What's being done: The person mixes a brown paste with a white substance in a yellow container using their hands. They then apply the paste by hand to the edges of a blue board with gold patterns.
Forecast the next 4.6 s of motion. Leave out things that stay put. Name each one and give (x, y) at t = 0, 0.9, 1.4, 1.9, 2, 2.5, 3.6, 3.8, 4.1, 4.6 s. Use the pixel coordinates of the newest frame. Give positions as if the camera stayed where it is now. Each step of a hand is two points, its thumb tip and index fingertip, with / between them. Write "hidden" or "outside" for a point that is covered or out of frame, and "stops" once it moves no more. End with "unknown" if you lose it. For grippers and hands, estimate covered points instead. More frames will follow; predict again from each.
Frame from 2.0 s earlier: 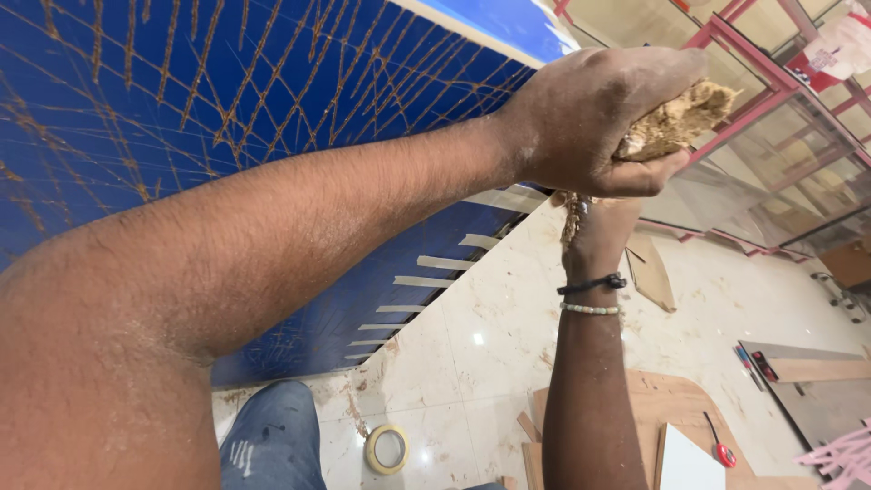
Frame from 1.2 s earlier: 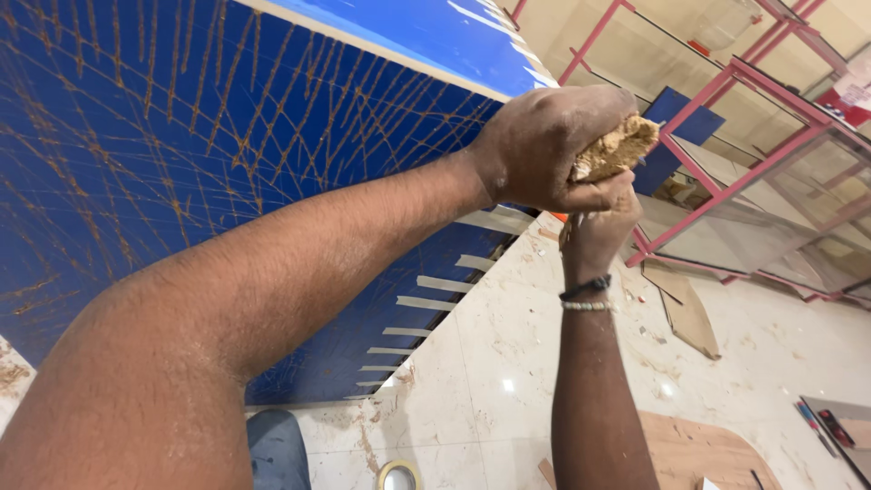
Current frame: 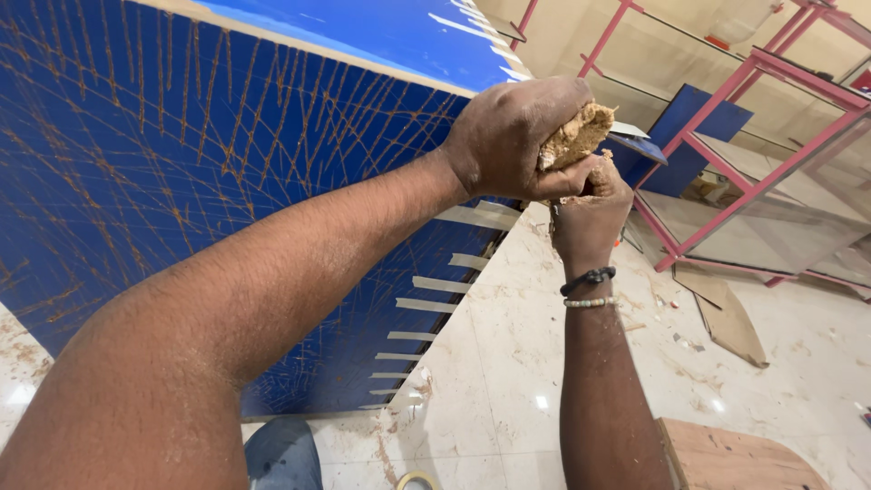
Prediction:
clump of brown paste: (558, 212) (540, 218) (562, 193) (532, 214) (547, 199) (532, 199) (562, 206) (540, 218) (530, 229) (537, 211)
right hand: (565, 160)/(562, 175) (529, 194)/(536, 192) (544, 173)/(544, 174) (526, 194)/(537, 196) (542, 184)/(541, 185) (526, 174)/(537, 173) (553, 145)/(548, 139) (559, 159)/(535, 160) (522, 198)/(521, 199) (563, 164)/(543, 164)

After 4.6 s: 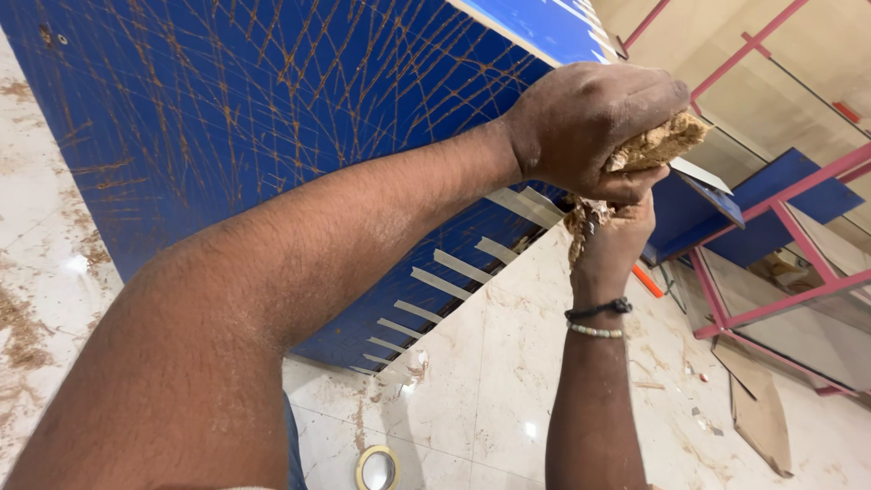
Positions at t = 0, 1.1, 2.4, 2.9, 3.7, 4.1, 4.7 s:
lump of brown paste: (659, 143) (652, 163) (442, 362) (466, 337) (466, 369) (463, 444) (470, 200)
clump of brown paste: (584, 222) (603, 346) (467, 401) (584, 286) (594, 227) (590, 220) (598, 235)
left hand: (663, 173)/(674, 111) (661, 201)/(670, 135) (452, 375)/(447, 371) (478, 347)/(473, 347) (485, 366)/(482, 387) (487, 439)/(480, 461) (483, 197)/(477, 150)
right hand: (629, 178)/(607, 174) (642, 327)/(606, 325) (458, 403)/(463, 384) (604, 267)/(579, 261) (590, 209)/(614, 211) (587, 207)/(600, 204) (603, 212)/(616, 198)

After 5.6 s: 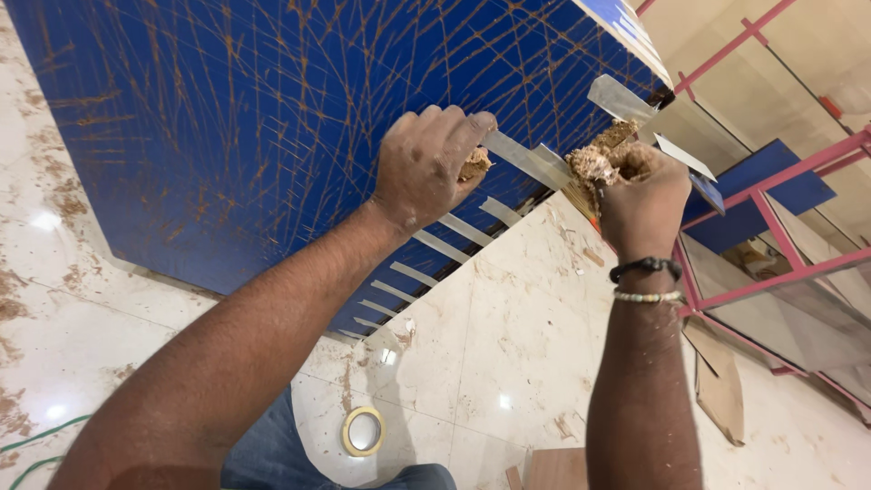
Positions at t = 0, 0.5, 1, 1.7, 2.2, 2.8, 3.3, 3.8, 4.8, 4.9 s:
lump of brown paste: (474, 165) (477, 165) (476, 174) (476, 175) (474, 180) (462, 182) (453, 192) (453, 190) (448, 201) (448, 201)
clump of brown paste: (596, 163) (615, 197) (602, 164) (663, 168) (693, 131) (651, 162) (677, 148) (682, 154) (646, 159) (638, 172)
left hand: (488, 155)/(487, 120) (490, 158)/(489, 117) (490, 162)/(483, 137) (485, 168)/(476, 151) (483, 166)/(476, 153) (470, 173)/(462, 160) (462, 175)/(453, 169) (460, 178)/(454, 168) (461, 185)/(451, 176) (461, 182)/(451, 176)
right hand: (607, 167)/(608, 165) (597, 182)/(605, 154) (592, 146)/(611, 143) (679, 141)/(668, 133) (672, 125)/(678, 102) (626, 164)/(636, 133) (645, 157)/(667, 109) (651, 148)/(684, 130) (653, 134)/(651, 130) (647, 147)/(645, 137)

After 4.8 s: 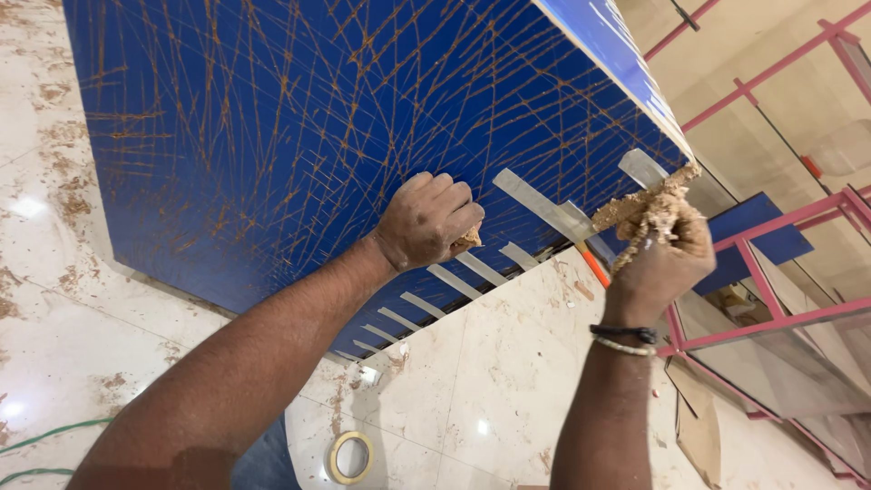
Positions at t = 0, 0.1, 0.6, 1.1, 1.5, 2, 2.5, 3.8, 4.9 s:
lump of brown paste: (467, 240) (466, 240) (468, 239) (465, 241) (464, 243) (464, 245) (461, 244) (459, 243) (434, 234)
clump of brown paste: (659, 218) (651, 230) (650, 222) (712, 198) (718, 159) (650, 210) (630, 225) (718, 165) (628, 200)
left hand: (479, 225)/(472, 217) (480, 222)/(472, 217) (477, 221)/(473, 217) (475, 222)/(470, 217) (475, 226)/(471, 219) (476, 226)/(470, 221) (472, 224)/(468, 221) (473, 227)/(466, 223) (454, 214)/(444, 211)
right hand: (667, 196)/(664, 192) (661, 208)/(660, 198) (655, 193)/(650, 208) (671, 198)/(702, 173) (695, 159)/(705, 150) (653, 189)/(659, 188) (634, 214)/(650, 206) (736, 143)/(722, 160) (628, 187)/(652, 184)

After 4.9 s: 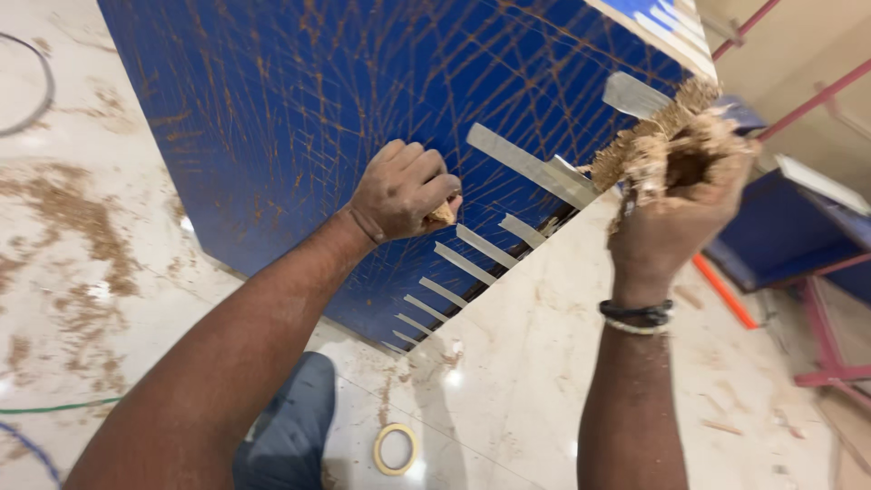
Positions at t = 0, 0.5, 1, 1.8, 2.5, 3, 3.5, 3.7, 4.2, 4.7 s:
lump of brown paste: (441, 214) (442, 233) (469, 384) (388, 392) (433, 374) (451, 331) (441, 310) (447, 326) (442, 341) (441, 357)
clump of brown paste: (660, 157) (655, 165) (527, 294) (429, 392) (451, 376) (478, 340) (540, 326) (540, 315) (524, 311) (519, 314)
left hand: (463, 192)/(450, 189) (455, 232)/(446, 224) (479, 399)/(468, 395) (406, 400)/(383, 413) (437, 397)/(438, 381) (475, 351)/(460, 346) (466, 316)/(451, 329) (470, 335)/(454, 341) (464, 357)/(447, 356) (462, 377)/(441, 368)
right hand: (657, 140)/(691, 133) (647, 146)/(674, 139) unknown

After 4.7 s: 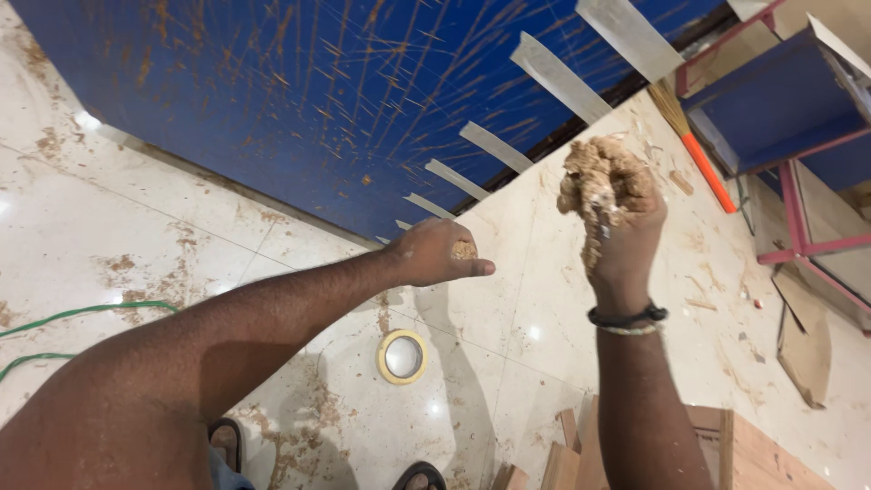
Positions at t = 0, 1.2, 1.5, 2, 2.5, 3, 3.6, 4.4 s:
lump of brown paste: (463, 250) (541, 222) (535, 224) (532, 229) (528, 227) (526, 224) (522, 223) (515, 225)
clump of brown paste: (593, 181) (600, 151) (594, 166) (598, 160) (607, 156) (616, 150) (589, 145) (576, 167)
left hand: (495, 272)/(460, 263) (550, 236)/(535, 183) (544, 239)/(534, 171) (539, 241)/(527, 210) (532, 237)/(536, 171) (528, 238)/(527, 181) (527, 234)/(524, 197) (515, 233)/(536, 169)
right hand: (594, 172)/(598, 145) (601, 128)/(624, 121) (595, 148)/(603, 134) (575, 148)/(587, 149) (591, 156)/(624, 135) (645, 142)/(659, 124) (572, 131)/(614, 108) (571, 144)/(594, 155)

